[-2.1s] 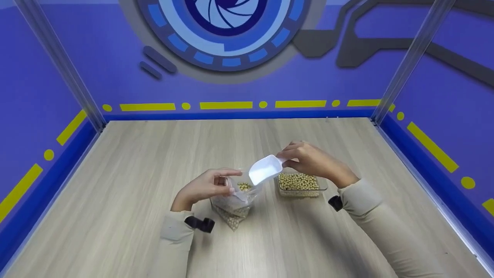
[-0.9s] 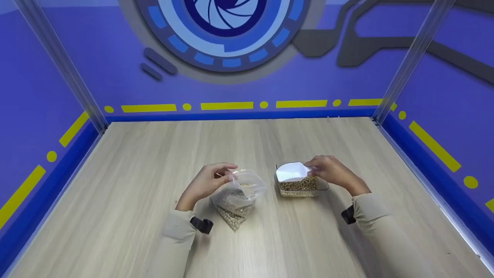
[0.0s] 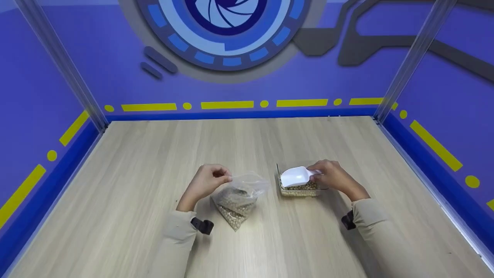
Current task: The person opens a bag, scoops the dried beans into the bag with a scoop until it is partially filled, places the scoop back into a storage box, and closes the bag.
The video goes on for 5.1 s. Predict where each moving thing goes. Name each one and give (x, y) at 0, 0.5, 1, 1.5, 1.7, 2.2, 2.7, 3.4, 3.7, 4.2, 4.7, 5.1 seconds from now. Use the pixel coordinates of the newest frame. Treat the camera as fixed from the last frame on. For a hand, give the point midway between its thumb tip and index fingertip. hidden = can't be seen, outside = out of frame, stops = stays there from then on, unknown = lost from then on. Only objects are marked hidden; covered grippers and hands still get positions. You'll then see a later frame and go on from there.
clear zip bag of beans: (237, 200) (237, 200) (238, 200) (239, 199) (239, 198) (247, 190) (253, 187) stops
left hand: (234, 181) (234, 182) (235, 182) (236, 180) (235, 178) (237, 173) (239, 174) (237, 174) (238, 174) (242, 174) stops
right hand: (312, 177) (301, 172) (276, 186) (270, 188) (270, 185) (275, 176) (280, 171) (279, 171) (278, 172) (276, 173) stops

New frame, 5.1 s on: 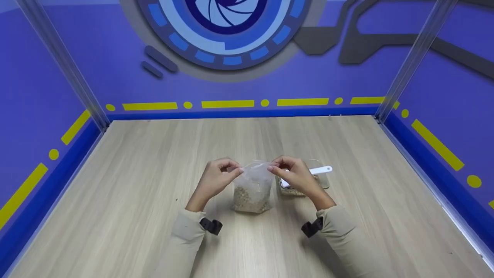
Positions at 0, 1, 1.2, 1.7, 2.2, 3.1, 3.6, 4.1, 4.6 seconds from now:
right hand: (273, 172) (268, 172) (268, 173) (266, 172) (266, 174) (269, 172) (266, 173) (262, 172) (253, 173)

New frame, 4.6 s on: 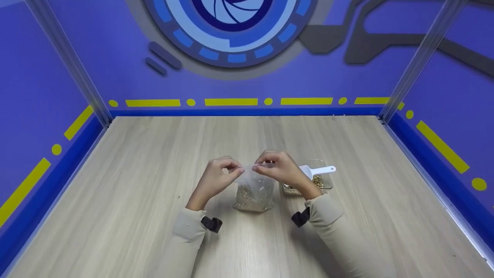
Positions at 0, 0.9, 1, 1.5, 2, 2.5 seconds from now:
clear zip bag of beans: (254, 188) (253, 187) (253, 187) (254, 186) (251, 184) (243, 177)
left hand: (246, 173) (243, 170) (243, 169) (241, 167) (236, 162) (228, 154)
right hand: (257, 171) (268, 168) (269, 167) (275, 166) (278, 166) (271, 159)

